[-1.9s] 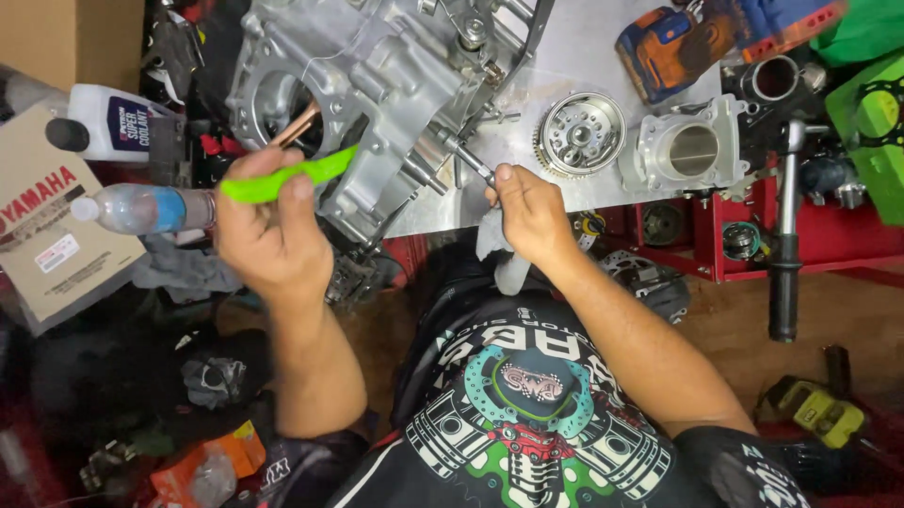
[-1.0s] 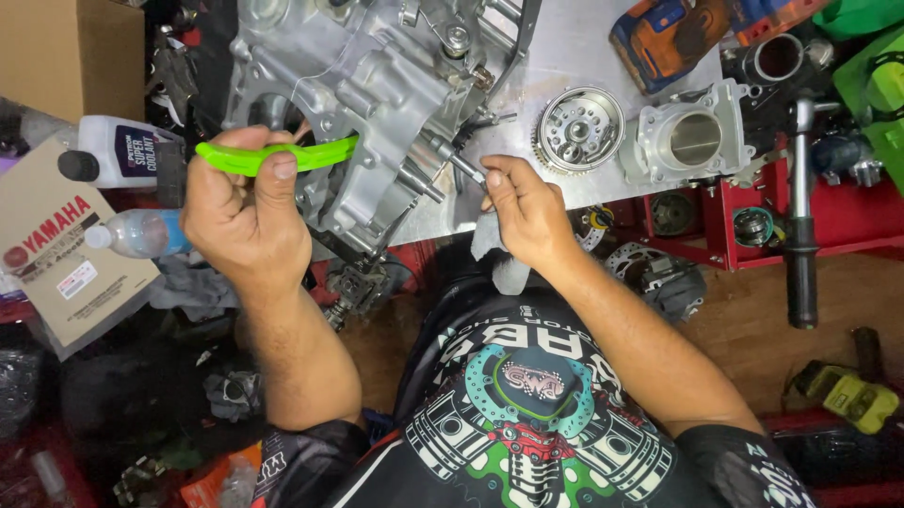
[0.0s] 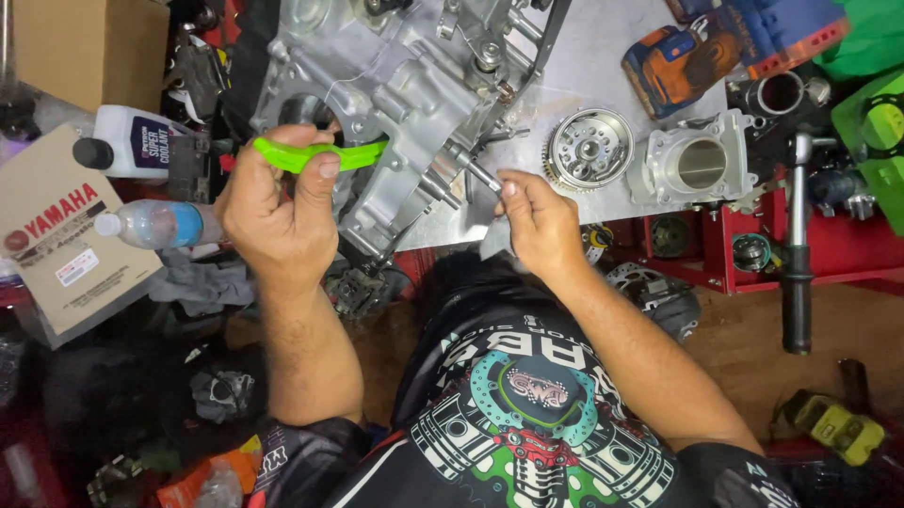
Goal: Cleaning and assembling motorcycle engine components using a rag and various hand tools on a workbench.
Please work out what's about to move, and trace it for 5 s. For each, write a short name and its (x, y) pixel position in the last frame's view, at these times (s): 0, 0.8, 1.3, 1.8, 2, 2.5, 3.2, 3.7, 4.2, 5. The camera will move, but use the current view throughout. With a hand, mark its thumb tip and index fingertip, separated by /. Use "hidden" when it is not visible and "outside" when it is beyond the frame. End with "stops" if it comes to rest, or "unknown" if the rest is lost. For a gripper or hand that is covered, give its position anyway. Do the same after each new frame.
green plastic chain guide: (321, 158) (364, 147) (359, 150) (342, 154) (322, 176) (288, 182) (317, 183) stops
copper-colored connecting rod: hidden hidden hidden (338, 141) (324, 146) (289, 139) (303, 121) (315, 121) (305, 142) (312, 137)
grey rag: (499, 240) (491, 237) (498, 236) (494, 241) (492, 239) (488, 235) (482, 232) (482, 233) (490, 230) (492, 254)
steel crankshaft: (473, 168) (456, 161) (461, 159) (466, 167) stops
left hand: (329, 150)/(311, 133) (328, 143)/(292, 121) (325, 148)/(289, 126) (321, 151)/(287, 129) (317, 190)/(275, 148) (265, 154)/(256, 153) (268, 133)/(288, 105) (283, 96)/(296, 103) (318, 131)/(294, 125) (302, 148)/(289, 146)
right hand: (506, 188)/(498, 177) (501, 194)/(501, 197) (500, 194)/(502, 184) (493, 200)/(501, 183) (497, 194)/(501, 187) (488, 191)/(491, 175) (482, 188)/(487, 177) (483, 189)/(489, 175) (486, 183)/(495, 169) (497, 175)/(489, 191)

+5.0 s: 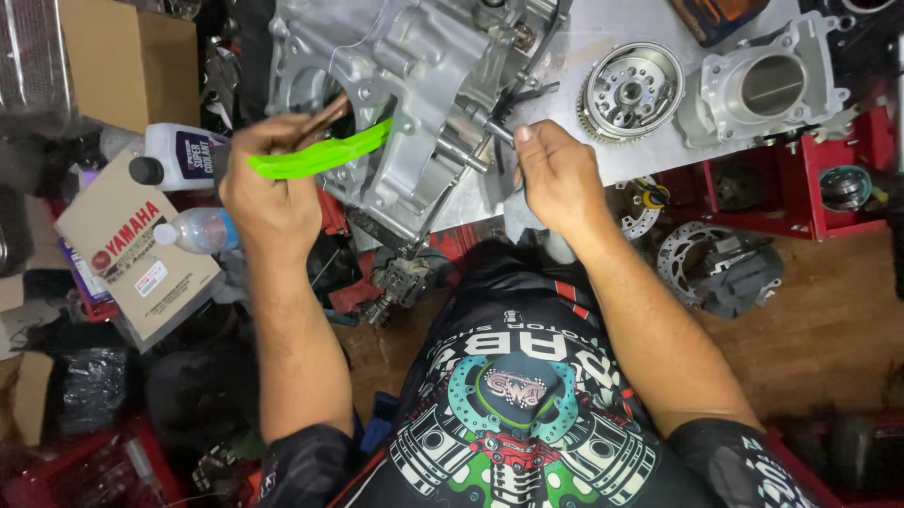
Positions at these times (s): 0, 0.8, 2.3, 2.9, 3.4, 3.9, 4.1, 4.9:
grey rag: (525, 223) (547, 224) (556, 218) (555, 222) (555, 222) (556, 228) (560, 230) (563, 221)
small steel nut: hidden (540, 154) (526, 140) (529, 143) (533, 143) (529, 143) (530, 144) (542, 158)
left hand: (308, 129)/(295, 130) (478, 158)/(455, 127) (492, 169)/(475, 139) (499, 162)/(497, 134) (497, 156)/(502, 134) (496, 143)/(504, 122) (494, 143)/(508, 129) (488, 147)/(507, 133)
right hand: (521, 135)/(515, 154) (515, 172)/(523, 143) (529, 137)/(523, 171) (522, 145)/(527, 183) (528, 141)/(528, 175) (527, 142)/(526, 188) (526, 150)/(533, 185) (541, 137)/(543, 172)

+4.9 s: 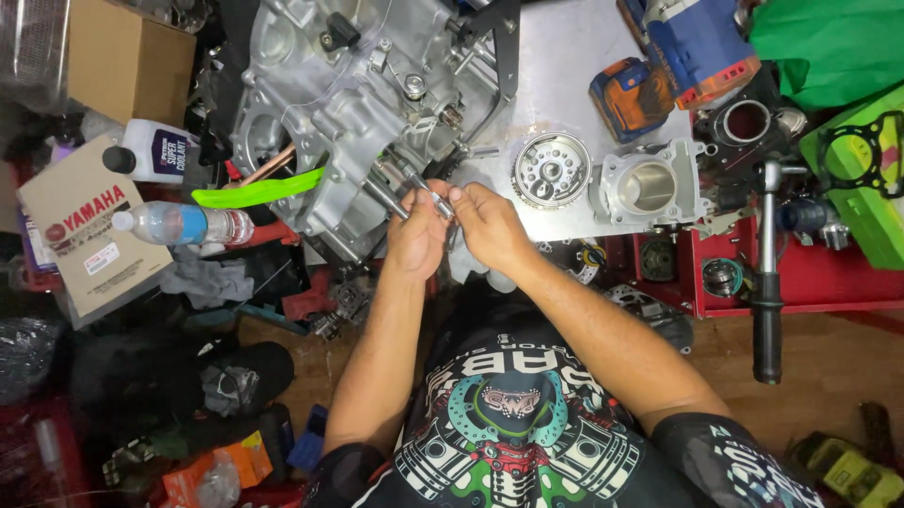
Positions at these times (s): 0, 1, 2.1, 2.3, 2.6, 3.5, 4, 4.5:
grey rag: (469, 262) (600, 316) (558, 318) (574, 362) (639, 433) outside outside outside
small steel nut: (445, 209) (477, 203) (516, 223) (516, 223) hidden hidden hidden hidden
left hand: (420, 190)/(440, 181) (489, 211)/(484, 207) (535, 320)/(547, 317) (556, 340)/(566, 336) (640, 396)/(630, 394) outside outside outside
right hand: (458, 191)/(460, 219) (578, 270)/(578, 272) (570, 385)/(584, 346) (574, 408)/(578, 376) (663, 470)/(668, 452) outside outside outside

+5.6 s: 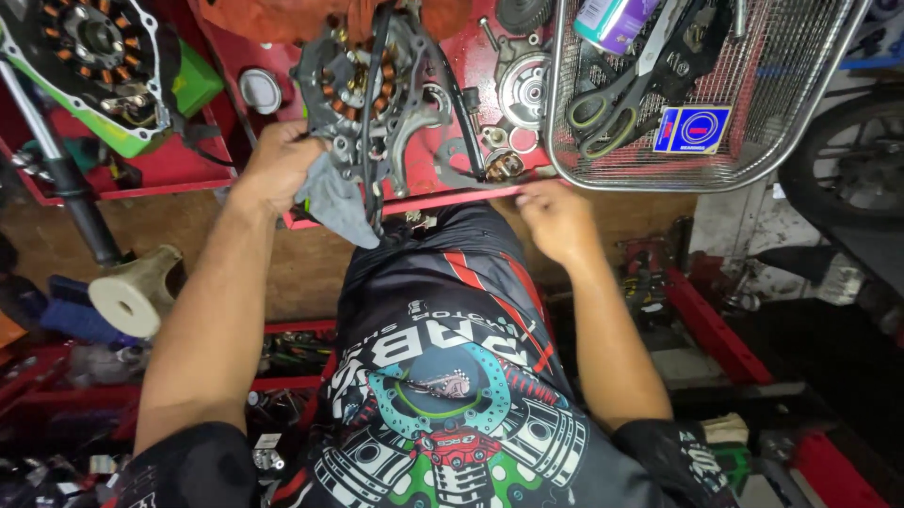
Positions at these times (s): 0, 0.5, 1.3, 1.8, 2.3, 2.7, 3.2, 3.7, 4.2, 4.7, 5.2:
grey rag: (336, 202) (364, 190) (234, 257) (261, 331) (284, 303) (285, 277) (308, 259) (337, 235) (334, 242) (349, 249) (362, 242)
dark engine cover with copper stator and cable: (367, 96) (381, 81) (254, 156) (239, 247) (261, 214) (279, 191) (303, 166) (338, 134) (329, 137) (343, 149) (359, 142)
orange cloth: (304, 14) (304, 14) (304, 14) (304, 14) outside outside outside outside stops
wire mesh basket with scissors and spray cans: (685, 87) (685, 87) (685, 87) (685, 87) (685, 87) (685, 87) (685, 87) (685, 87) (687, 62) (807, 45) (773, 31)
left hand: (339, 144)/(340, 137) (366, 134)/(365, 132) (237, 210)/(241, 204) (251, 292)/(257, 276) (278, 258)/(277, 257) (278, 236)/(280, 229) (295, 215)/(304, 206) (327, 190)/(329, 181) (323, 198)/(323, 188) (337, 207)/(341, 193) (354, 201)/(353, 193)
right hand: (527, 199)/(524, 189) (652, 181)/(642, 195) (571, 212)/(569, 217) (439, 172)/(434, 152) (385, 2)/outside outside outside (604, 98)/(628, 56) (766, 159)/(753, 166) outside (658, 133)/(665, 123)

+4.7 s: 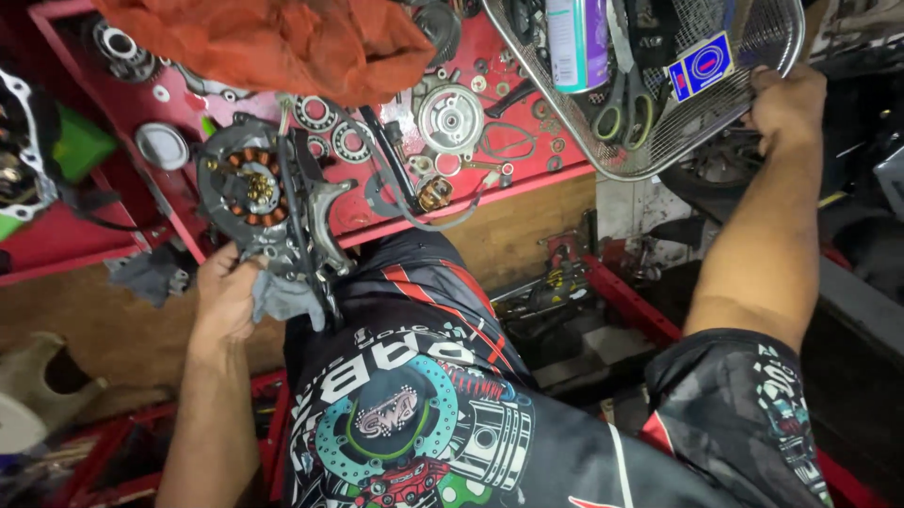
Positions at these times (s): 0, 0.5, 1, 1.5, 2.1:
dark engine cover with copper stator and cable: (266, 198) (284, 189) (286, 199) (271, 197) (278, 197)
wire mesh basket with scissors and spray cans: (657, 63) (636, 60) stops
metal timing chain: (576, 141) (576, 141) (535, 136) (588, 164) (633, 249)
left hand: (266, 258)/(268, 242) (285, 249)/(282, 241) (283, 251)/(281, 245) (265, 251)/(266, 245) (269, 250)/(269, 254)
right hand: (757, 66)/(752, 75) (561, 147)/(565, 137) (537, 150)/(548, 145) (649, 201)/(645, 189) (766, 268)/(768, 273)

